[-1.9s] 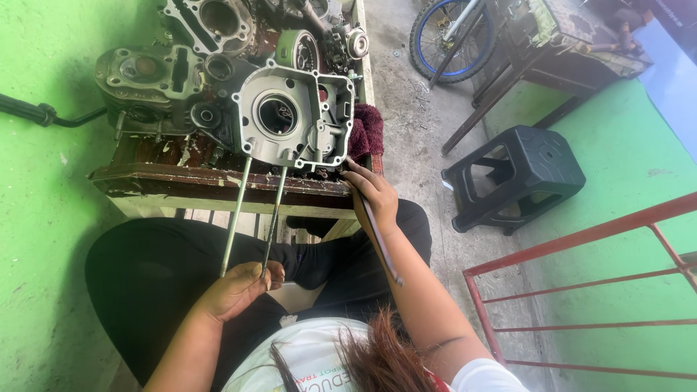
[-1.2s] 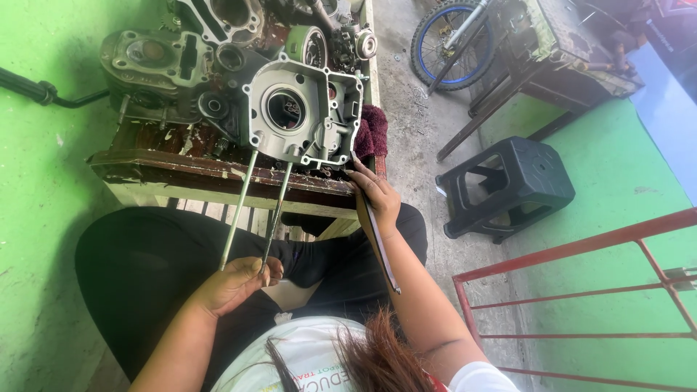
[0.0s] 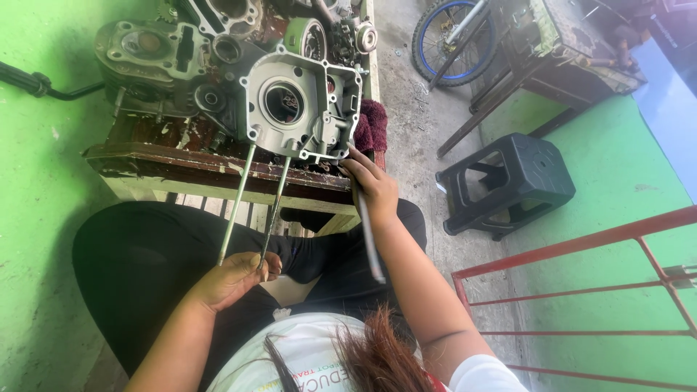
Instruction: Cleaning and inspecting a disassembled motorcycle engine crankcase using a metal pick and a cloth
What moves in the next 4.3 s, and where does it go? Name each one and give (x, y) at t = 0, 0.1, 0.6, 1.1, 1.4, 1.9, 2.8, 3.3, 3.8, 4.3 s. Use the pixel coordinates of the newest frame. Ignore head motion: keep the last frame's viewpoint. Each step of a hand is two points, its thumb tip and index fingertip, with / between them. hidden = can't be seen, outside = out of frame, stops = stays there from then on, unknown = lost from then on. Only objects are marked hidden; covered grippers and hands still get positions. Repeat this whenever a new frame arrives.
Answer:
long thin dark scraping tool: (364, 218) (373, 223) (389, 221) (373, 227) (369, 221) (368, 222) (372, 214) (362, 213) (370, 211) (363, 212)
right hand: (346, 167)/(341, 163) (349, 170)/(343, 165) (354, 172)/(352, 166) (349, 175)/(345, 170) (348, 170)/(343, 166) (347, 170)/(340, 167) (348, 162)/(342, 158) (343, 159)/(338, 156) (346, 159)/(344, 155) (345, 161)/(351, 153)

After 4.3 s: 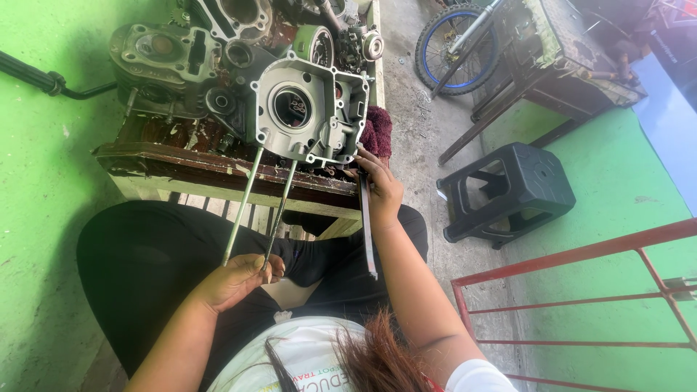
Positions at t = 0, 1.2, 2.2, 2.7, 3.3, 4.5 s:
long thin dark scraping tool: (366, 218) (372, 213) (372, 219) (382, 220) (380, 219) (385, 213)

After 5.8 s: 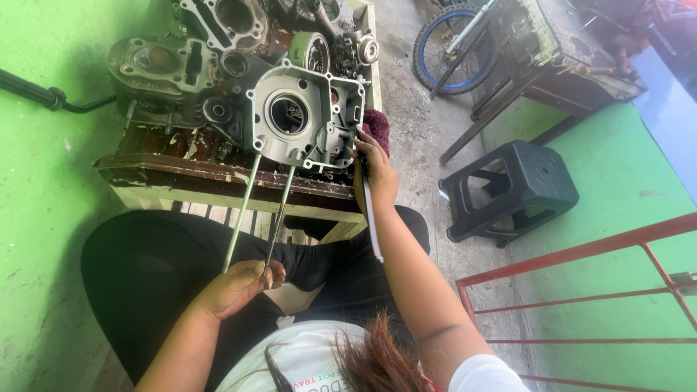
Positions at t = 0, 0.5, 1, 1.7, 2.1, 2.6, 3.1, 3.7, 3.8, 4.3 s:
long thin dark scraping tool: (368, 200) (368, 202) (363, 198) (369, 196) (369, 196) (404, 170) (432, 162) (417, 116) (415, 111) (424, 113)
right hand: (353, 154)/(357, 148) (350, 149)/(352, 145) (353, 149)/(354, 144) (352, 146)/(355, 142) (353, 146)/(356, 142) (365, 140)/(367, 140) (388, 134)/(383, 138) (405, 113)/(386, 124) (400, 112)/(384, 124) (393, 118)/(383, 123)

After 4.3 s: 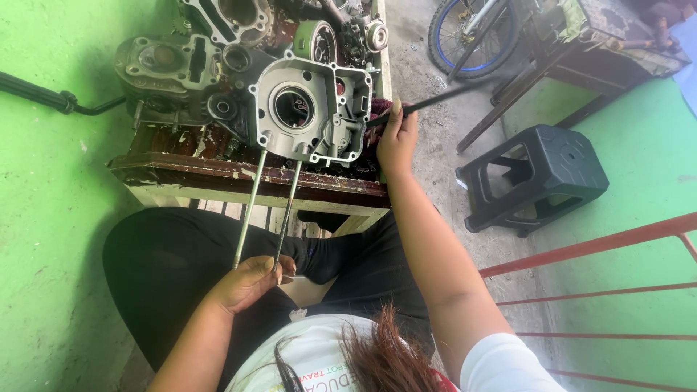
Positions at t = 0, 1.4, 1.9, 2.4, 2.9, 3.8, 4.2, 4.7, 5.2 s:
long thin dark scraping tool: (433, 101) (448, 128) (414, 161) (439, 155) (433, 152) (427, 156) (424, 157) (420, 152) (420, 158)
right hand: (401, 107)/(391, 113) (401, 116)/(393, 115) (393, 114)/(394, 106) (403, 113)/(398, 111) (390, 115)/(393, 116) (391, 115)/(388, 105) (387, 117)/(388, 108) (386, 120)/(383, 117) (378, 123)/(375, 125)

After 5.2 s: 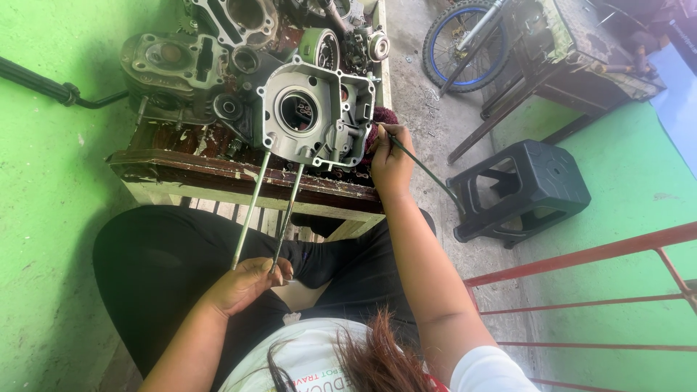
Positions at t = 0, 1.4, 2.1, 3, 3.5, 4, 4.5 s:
long thin dark scraping tool: (421, 164) (390, 179) (383, 184) (394, 181) (436, 159) (442, 148) (429, 146)
right hand: (382, 129)/(379, 130) (369, 131)/(373, 128) (366, 131)/(372, 129) (375, 141)/(376, 135) (396, 130)/(396, 131) (390, 127)/(386, 129) (386, 124)/(382, 126)

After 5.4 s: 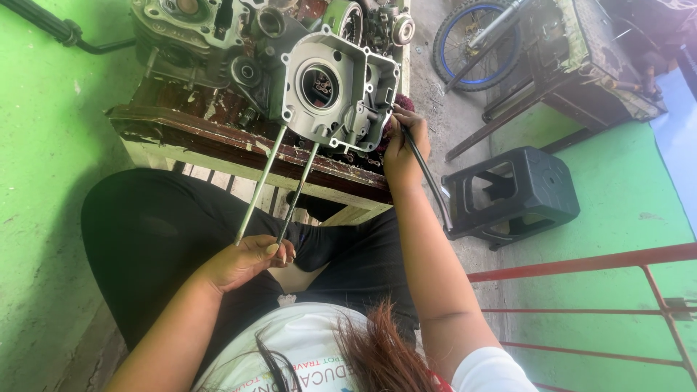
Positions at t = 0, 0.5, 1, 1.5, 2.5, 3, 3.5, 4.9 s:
silver crankcase half with two long studs: (339, 90) (339, 91) (341, 91) (339, 85) (330, 97) (317, 99) (323, 100) (332, 103)
long thin dark scraping tool: (426, 172) (425, 166) (416, 172) (403, 179) (468, 62) (433, 29) (439, 46) (447, 76)
right hand: (392, 117)/(397, 119) (395, 113)/(400, 114) (390, 116)/(396, 115) (387, 122)/(393, 124) (421, 63)/(419, 66) (392, 51)/(394, 54) (400, 68)/(401, 70) (405, 96)/(405, 92)

